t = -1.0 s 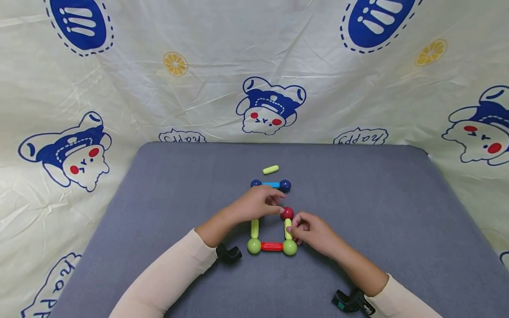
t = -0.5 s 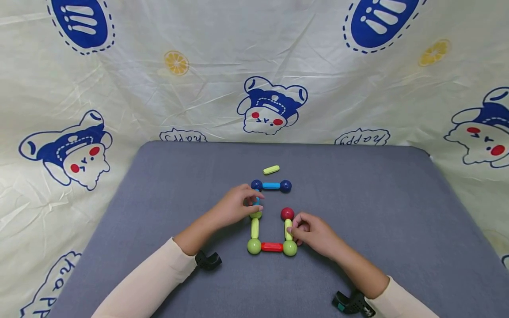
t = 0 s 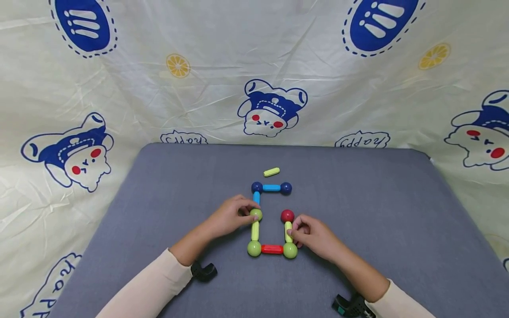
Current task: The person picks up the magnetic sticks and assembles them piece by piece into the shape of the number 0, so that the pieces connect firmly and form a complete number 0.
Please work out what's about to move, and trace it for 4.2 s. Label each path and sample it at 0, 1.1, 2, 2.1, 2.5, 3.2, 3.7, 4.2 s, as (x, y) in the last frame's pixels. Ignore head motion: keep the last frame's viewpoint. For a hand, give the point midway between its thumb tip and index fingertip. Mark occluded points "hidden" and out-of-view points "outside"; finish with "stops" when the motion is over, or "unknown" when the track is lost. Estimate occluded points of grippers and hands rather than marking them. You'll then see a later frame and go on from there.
light green magnetic stick: (272, 172) (272, 172) (272, 172) (271, 172) (272, 172) (278, 164) (285, 185) (285, 199)
right hand: (298, 231) (300, 200) (285, 170) (284, 171) (281, 173) (288, 166) (293, 184) (294, 198)

